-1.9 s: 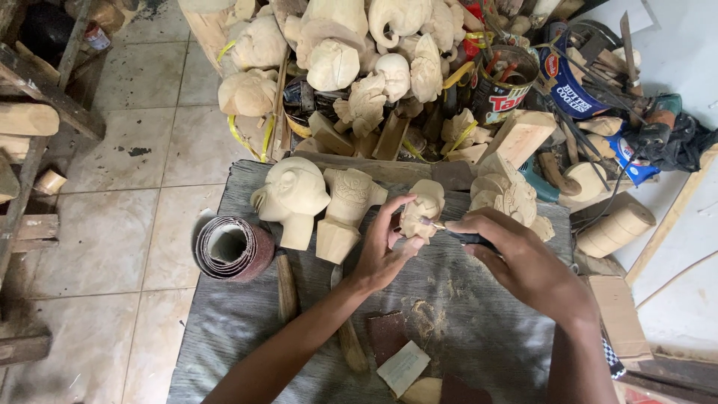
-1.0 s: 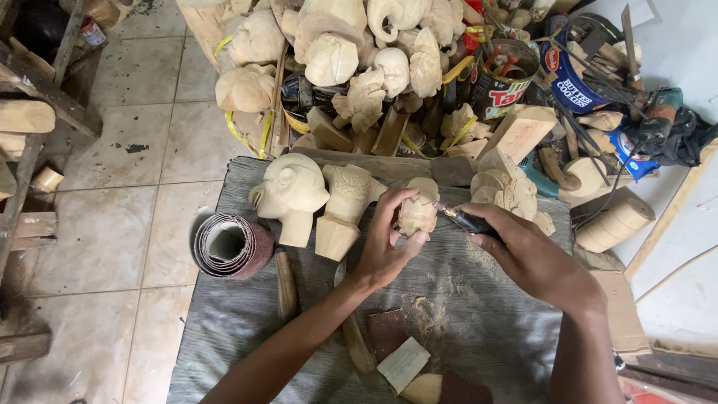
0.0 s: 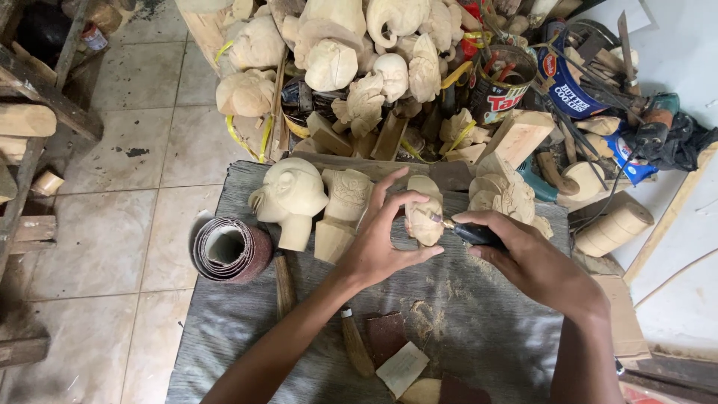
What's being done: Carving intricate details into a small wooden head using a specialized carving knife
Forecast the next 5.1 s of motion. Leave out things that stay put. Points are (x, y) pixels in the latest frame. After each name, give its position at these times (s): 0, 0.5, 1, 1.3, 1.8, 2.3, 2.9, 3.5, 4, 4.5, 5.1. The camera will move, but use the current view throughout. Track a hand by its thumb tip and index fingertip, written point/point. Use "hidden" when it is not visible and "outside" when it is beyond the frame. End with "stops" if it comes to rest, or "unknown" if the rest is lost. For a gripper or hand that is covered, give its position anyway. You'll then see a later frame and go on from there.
small carved wooden head: (424, 210) (417, 214) (416, 222) (415, 223) (413, 220) (413, 219) (414, 210) (416, 210) (418, 211) stops
black rotary carving tool: (476, 233) (472, 239) (463, 248) (463, 245) (460, 247) (471, 235) (462, 238) (465, 243) (470, 237) stops
left hand: (439, 251)/(425, 200) (428, 252)/(428, 201) (426, 256)/(429, 218) (421, 259)/(427, 217) (421, 256)/(421, 216) (415, 254)/(424, 208) (421, 245)/(422, 194) (424, 249)/(421, 194) (424, 248)/(424, 195) stops
right hand: (474, 252)/(455, 220) (471, 256)/(452, 229) (460, 262)/(447, 249) (461, 259)/(448, 244) (458, 260)/(446, 247) (466, 252)/(449, 219) (457, 256)/(437, 226) (460, 260)/(439, 230) (462, 254)/(442, 222) (463, 256)/(444, 227) (465, 256)/(446, 228)

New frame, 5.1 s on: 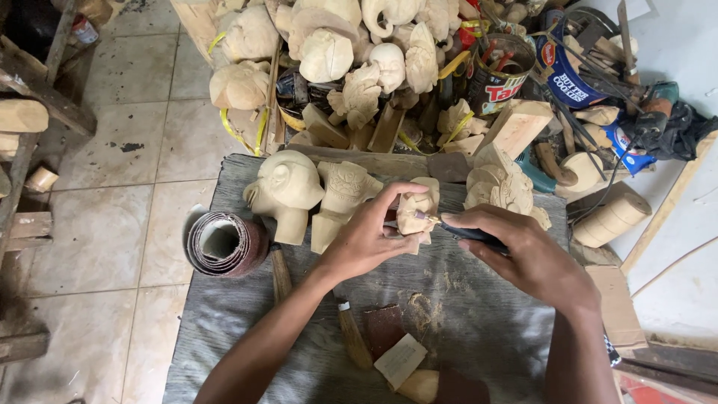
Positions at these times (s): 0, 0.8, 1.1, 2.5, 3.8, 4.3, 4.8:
black rotary carving tool: (471, 233) (473, 233) (474, 232) (490, 222) (468, 241) (464, 244) (460, 252)
left hand: (422, 242)/(422, 192) (422, 241)/(424, 191) (421, 240)/(423, 190) (421, 249)/(422, 193) (420, 253)/(421, 187) (413, 252)/(418, 193) (414, 257)/(418, 198)
right hand: (463, 250)/(444, 221) (464, 249)/(445, 221) (466, 248)/(447, 220) (481, 247)/(470, 206) (466, 256)/(444, 230) (457, 258)/(435, 231) (458, 263)/(433, 242)

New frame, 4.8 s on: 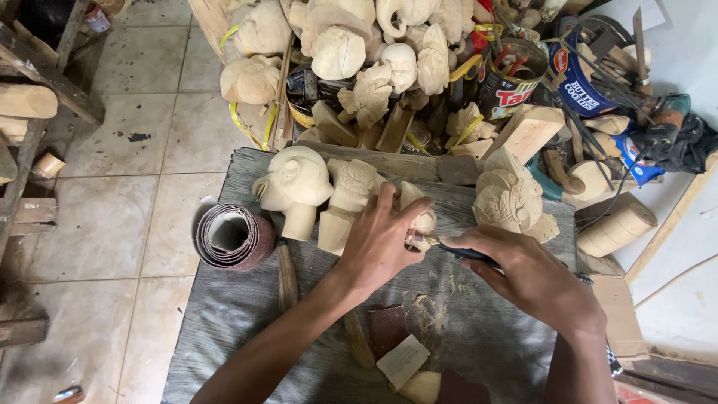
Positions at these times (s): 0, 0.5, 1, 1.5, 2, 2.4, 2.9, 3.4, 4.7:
black rotary carving tool: (469, 254) (466, 254) (467, 257) (474, 253) (472, 252) (469, 255) (473, 252) (471, 254) (482, 239)
left hand: (420, 257)/(427, 198) (415, 256)/(425, 202) (413, 258)/(424, 205) (417, 259)/(424, 202) (418, 258)/(424, 202) (419, 255)/(425, 198) (417, 253)/(421, 198) (418, 251)/(426, 198) (435, 245)/(428, 187)
right hand: (466, 265)/(442, 243) (465, 262)/(441, 242) (464, 267)/(440, 245) (471, 265)/(447, 241) (466, 266)/(444, 241) (467, 268)/(444, 242) (468, 263)/(448, 241) (468, 265)/(448, 241) (476, 257)/(458, 222)

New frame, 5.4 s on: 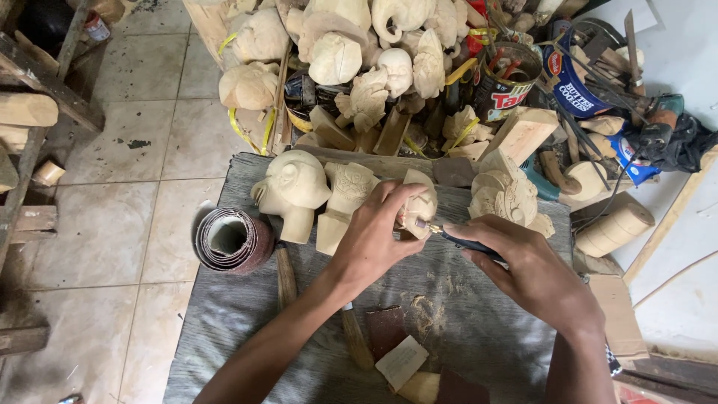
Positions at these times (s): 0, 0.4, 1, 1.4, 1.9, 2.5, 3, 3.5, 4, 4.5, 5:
small carved wooden head: (417, 206) (413, 205) (416, 209) (418, 211) (416, 206) (418, 206) (426, 206) (431, 208) (429, 207) (433, 211) (435, 212)
black rotary carving tool: (472, 244) (469, 243) (468, 244) (467, 244) (473, 243) (476, 240) (483, 240) (491, 238) (487, 244) stops
left hand: (424, 245)/(419, 187) (416, 239)/(418, 186) (415, 246)/(423, 193) (415, 247)/(425, 196) (419, 242)/(421, 187) (422, 245)/(422, 187) (438, 246)/(427, 185) (442, 246)/(432, 187) (439, 241)/(432, 187) (441, 248)/(434, 190) (443, 249)/(435, 189)
right hand: (465, 260)/(444, 227) (465, 255)/(443, 227) (465, 259)/(441, 230) (463, 258)/(443, 231) (467, 258)/(446, 230) (470, 254)/(451, 224) (473, 262)/(456, 223) (485, 256)/(466, 223) (481, 263)/(460, 228) stops

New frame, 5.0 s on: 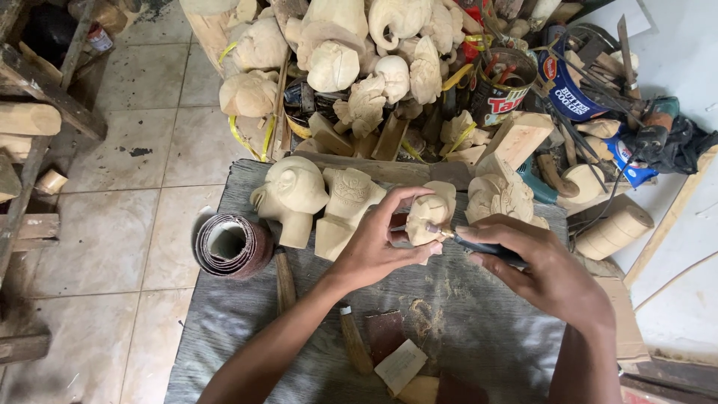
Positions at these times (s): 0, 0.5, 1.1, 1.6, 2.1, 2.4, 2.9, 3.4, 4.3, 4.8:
small carved wooden head: (430, 215) (427, 212) (422, 206) (406, 197) (406, 207) (408, 211) (413, 220) (410, 224) (411, 204) (413, 206)
black rotary carving tool: (485, 247) (493, 243) (495, 242) (483, 235) (480, 232) (480, 234) (487, 239) (482, 242) (477, 242) (476, 239)
left hand: (438, 253)/(430, 194) (434, 251)/(426, 192) (435, 246)/(421, 185) (428, 232)/(408, 175) (421, 226)/(405, 187) (405, 218)/(401, 187) (426, 262)/(429, 212) (413, 263)/(430, 212) (420, 232)/(401, 185) (421, 238)/(404, 187)
right hand: (480, 264)/(457, 230) (484, 259)/(466, 229) (485, 260)/(468, 228) (474, 256)/(461, 221) (474, 252)/(462, 214) (474, 254)/(461, 215) (482, 258)/(464, 224) (478, 259)/(460, 228) (468, 262)/(451, 235) (468, 255)/(453, 229)

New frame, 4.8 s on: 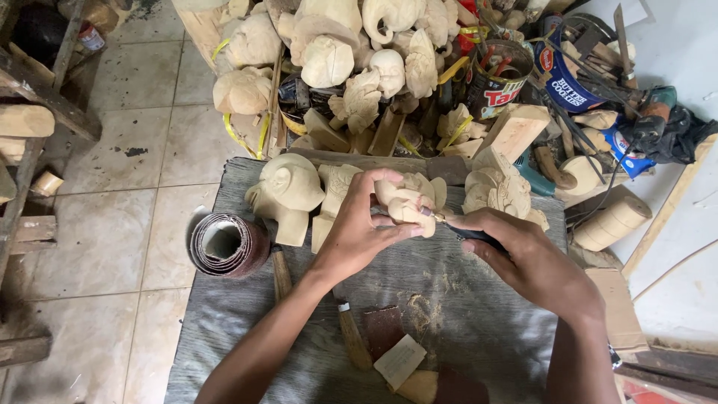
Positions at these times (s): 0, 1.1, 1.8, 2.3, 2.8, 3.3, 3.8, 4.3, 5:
small carved wooden head: (409, 202) (407, 198) (409, 200) (410, 198) (412, 200) (411, 200) (421, 212) (421, 218) (420, 212)
black rotary carving tool: (473, 233) (476, 233) (474, 240) (482, 235) (483, 238) (480, 245) (480, 221) (480, 222) (486, 223)
left hand: (418, 233)/(399, 182) (417, 229)/(395, 181) (421, 232)/(399, 184) (414, 228)/(396, 182) (414, 228)/(396, 181) (412, 224)/(393, 182) (420, 236)/(406, 189) (420, 248)/(418, 196) (408, 239)/(413, 196)
right hand: (465, 250)/(449, 224) (470, 252)/(451, 221) (465, 256)/(446, 229) (475, 252)/(458, 225) (477, 254)/(454, 226) (473, 261)/(449, 237) (452, 243)/(461, 199) (454, 245)/(461, 205) (476, 234)/(465, 206)

